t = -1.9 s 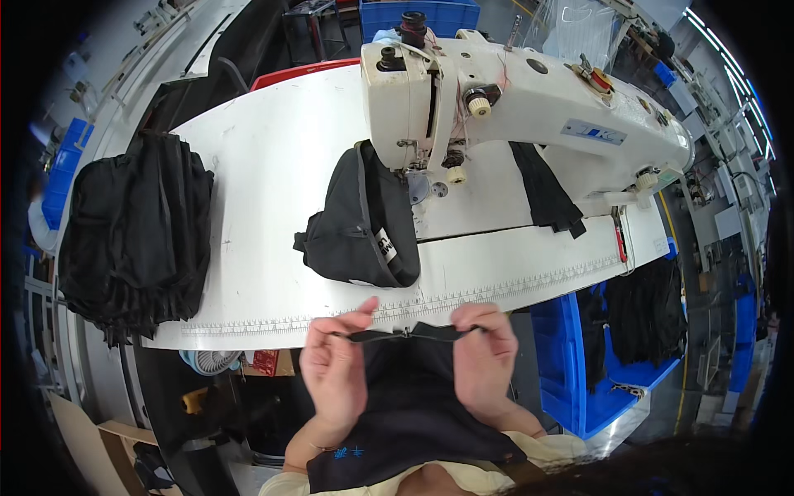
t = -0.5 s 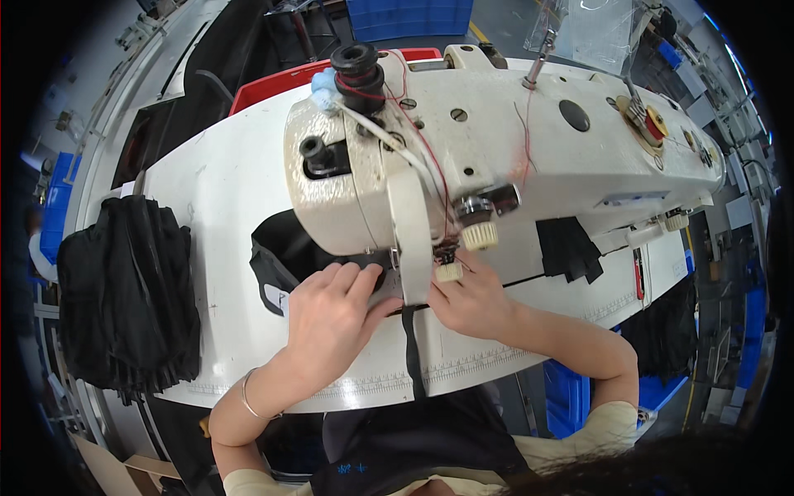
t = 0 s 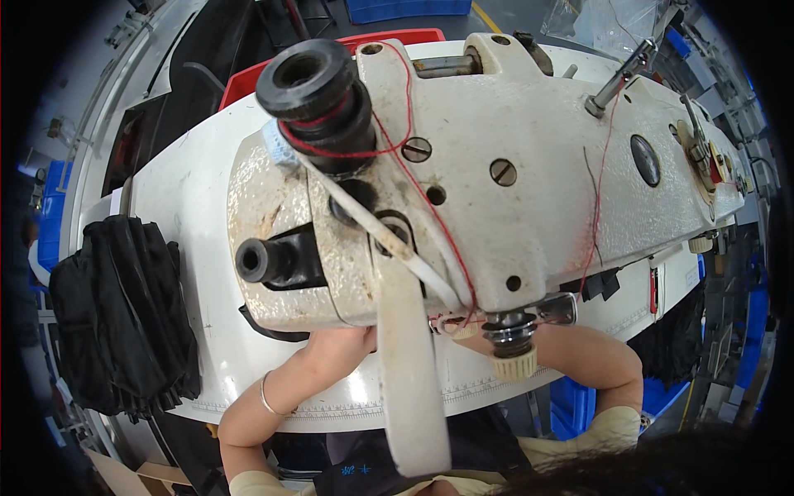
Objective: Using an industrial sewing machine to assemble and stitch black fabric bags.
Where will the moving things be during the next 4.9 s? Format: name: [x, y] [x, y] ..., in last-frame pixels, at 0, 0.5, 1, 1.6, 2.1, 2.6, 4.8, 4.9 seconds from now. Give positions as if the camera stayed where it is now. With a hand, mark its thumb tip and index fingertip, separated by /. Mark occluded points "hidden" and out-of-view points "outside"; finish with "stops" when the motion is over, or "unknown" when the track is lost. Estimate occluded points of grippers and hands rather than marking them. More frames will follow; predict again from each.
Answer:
black fabric pouch: [275, 330] hidden hidden hidden hidden [271, 335] [281, 349] [282, 349]
left hand: [390, 328]/[393, 303] [366, 327]/[370, 304] [379, 341]/[387, 307] [373, 340]/[392, 316] [368, 334]/[386, 314] [374, 328]/[389, 310] [378, 343]/[391, 323] [380, 341]/[393, 322]
right hand: [442, 316]/[440, 307] [438, 346]/[434, 337] [430, 352]/[410, 334] [429, 350]/[403, 328] [436, 353]/[435, 344] [430, 343]/[421, 330] [441, 359]/[426, 335] [442, 359]/[426, 335]

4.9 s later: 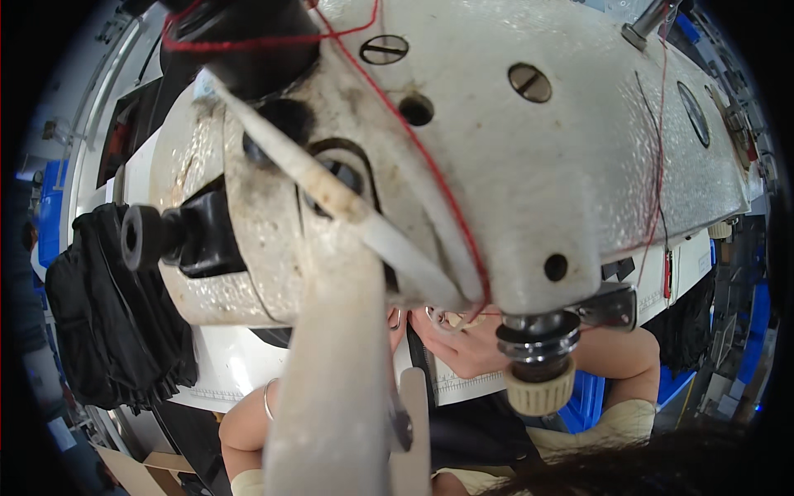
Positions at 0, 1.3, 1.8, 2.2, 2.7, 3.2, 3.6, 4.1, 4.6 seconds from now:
black fabric pouch: [273, 335] [338, 312] [317, 324] [326, 329] [345, 322] stops
black zipper strip: [422, 366] [416, 350] [415, 330] stops
left hand: [378, 322]/[391, 302] [377, 405]/[373, 401] [335, 399]/[346, 383] [353, 415]/[370, 396] [396, 409]/[408, 394] [397, 415]/[412, 394] [396, 412]/[411, 394] stops
right hand: [444, 341]/[427, 316] [428, 450]/[404, 415] [448, 426]/[439, 406] [451, 413]/[441, 396] [448, 421]/[438, 403] stops

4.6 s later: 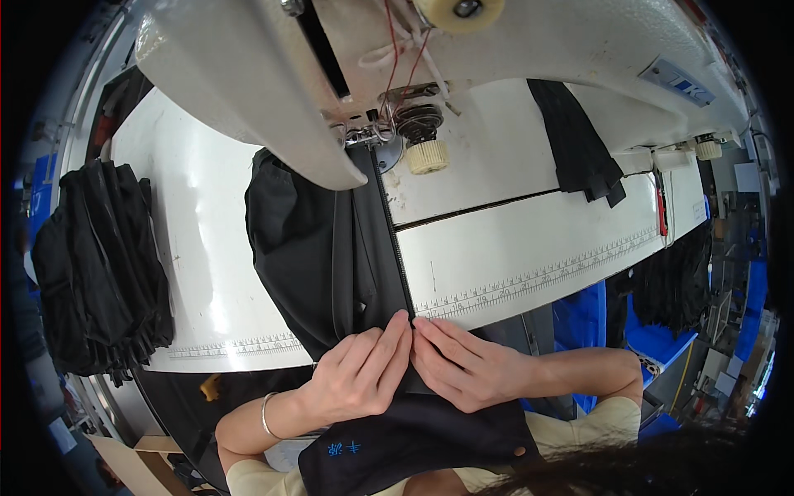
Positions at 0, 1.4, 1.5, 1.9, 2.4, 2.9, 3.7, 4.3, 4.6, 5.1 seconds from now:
black fabric pouch: [320, 254] hidden hidden hidden hidden hidden [264, 231] [245, 274] [237, 260] [276, 257]
black zipper strip: [398, 260] [433, 289] [428, 287] [431, 291] [426, 269] [457, 297] [389, 291] [381, 269] [370, 258] [371, 292]
left hand: [383, 353]/[397, 327] [345, 232]/[356, 209] [351, 258]/[361, 236] [348, 249]/[360, 232] [344, 237]/[367, 213] [341, 207]/[349, 190] [286, 275]/[298, 232] [336, 224]/[327, 194] [323, 203]/[326, 179] [327, 165]/[329, 134]
right hand: [441, 371]/[427, 346] [422, 247]/[420, 238] [412, 244]/[411, 234] [417, 248]/[418, 235] [417, 165]/[423, 185] [422, 210]/[420, 202] [338, 231]/[345, 225] [368, 221]/[352, 215] [402, 273]/[369, 259] [414, 238]/[387, 206]

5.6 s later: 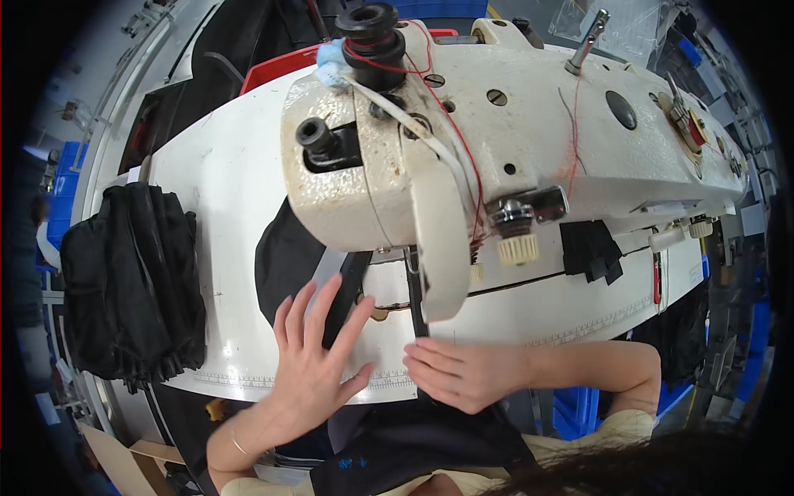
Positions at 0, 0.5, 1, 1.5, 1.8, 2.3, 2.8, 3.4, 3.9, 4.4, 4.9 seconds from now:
black fabric pouch: [304, 267] [285, 270] [277, 251] [296, 245] [287, 251] [260, 286] [272, 324] [276, 328] [274, 332] [274, 330] [281, 314]
black zipper strip: [417, 310] [424, 356] [424, 356] [425, 383] [419, 316] [417, 318] [417, 333] [413, 337] [411, 339] [410, 333] [408, 356]
left hand: [362, 364]/[368, 304] [231, 307]/[261, 276] [204, 262]/[218, 232] [363, 296]/[371, 268] [374, 270]/[373, 249] [369, 285]/[382, 257] [369, 290]/[387, 274] [374, 300]/[387, 279] [375, 300]/[380, 285] [380, 293]/[387, 279] [385, 315]/[396, 291]
right hand: [441, 386]/[419, 366] [335, 274]/[331, 239] [341, 299]/[328, 281] [363, 347]/[364, 305] [429, 394]/[392, 359] [441, 309]/[447, 304] [447, 320]/[452, 316] [449, 323]/[450, 318] [445, 324]/[447, 319] [435, 317]/[441, 313] [437, 320]/[432, 309]

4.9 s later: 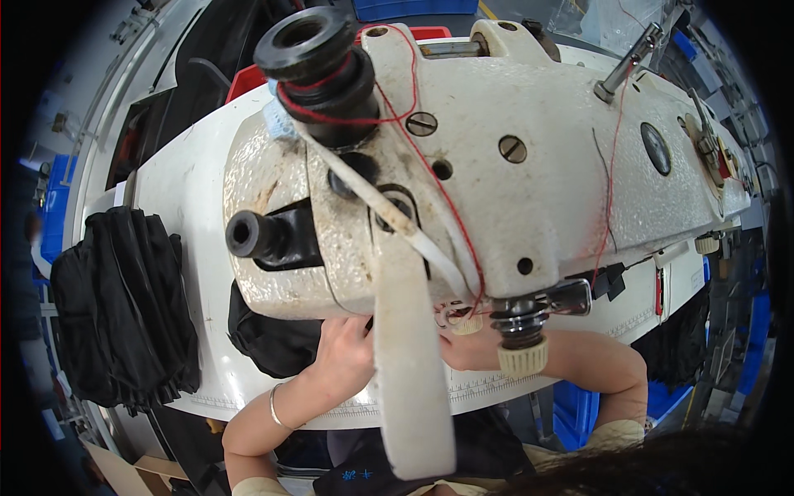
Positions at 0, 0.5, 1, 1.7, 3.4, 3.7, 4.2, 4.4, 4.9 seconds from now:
black fabric pouch: [275, 335] [272, 324] [269, 322] [260, 304] [283, 350] [273, 308] [350, 330] [350, 331] [343, 333]
black zipper strip: [405, 380] [405, 401] [406, 363] [406, 354] hidden [380, 383] [417, 338] stops
left hand: [381, 336]/[392, 312] [377, 315]/[396, 294] [378, 317]/[393, 295] [377, 303]/[393, 285] [382, 338]/[401, 311] [376, 312]/[375, 296] [393, 420]/[399, 413] [391, 422]/[401, 413] [384, 418]/[394, 403]
right hand: [435, 340]/[429, 330] [437, 330]/[428, 312] [439, 335]/[410, 315] [418, 338]/[409, 313] [440, 350]/[429, 336] [436, 334]/[421, 320] [445, 400]/[428, 389] [446, 403]/[431, 393] [451, 404]/[439, 393]

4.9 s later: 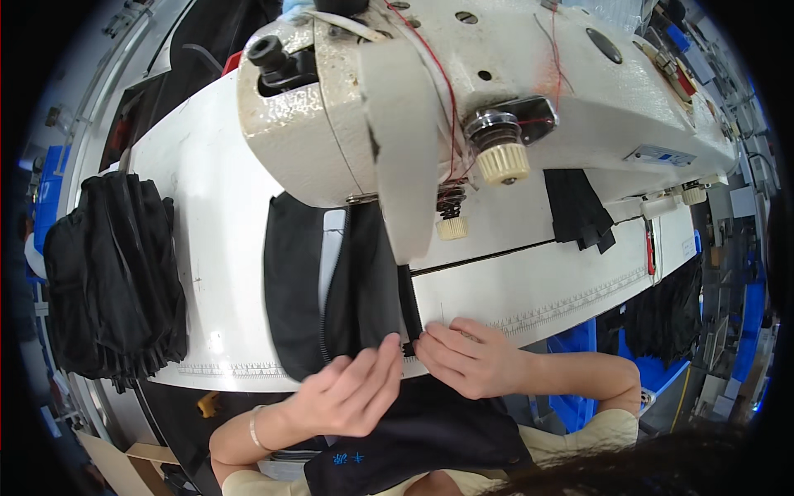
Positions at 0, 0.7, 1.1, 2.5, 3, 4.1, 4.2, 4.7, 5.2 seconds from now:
black fabric pouch: [333, 279] [335, 304] [297, 291] hidden [301, 278] [279, 188] [275, 171] [365, 352] [602, 332]
left hand: [374, 371]/[384, 352] [400, 361]/[406, 341] [387, 349]/[404, 324] [371, 296]/[375, 271] [371, 296]/[383, 271] [367, 231]/[375, 214] [367, 227]/[373, 211] [455, 444]/[465, 431] [443, 385]/[448, 348]
right hand: [444, 362]/[432, 347] [446, 365]/[432, 348] [448, 357]/[430, 333] [436, 284]/[427, 268] [445, 244]/[449, 245] [432, 253]/[438, 238] [423, 252]/[431, 232] [373, 344]/[369, 309] [595, 360]/[613, 331]

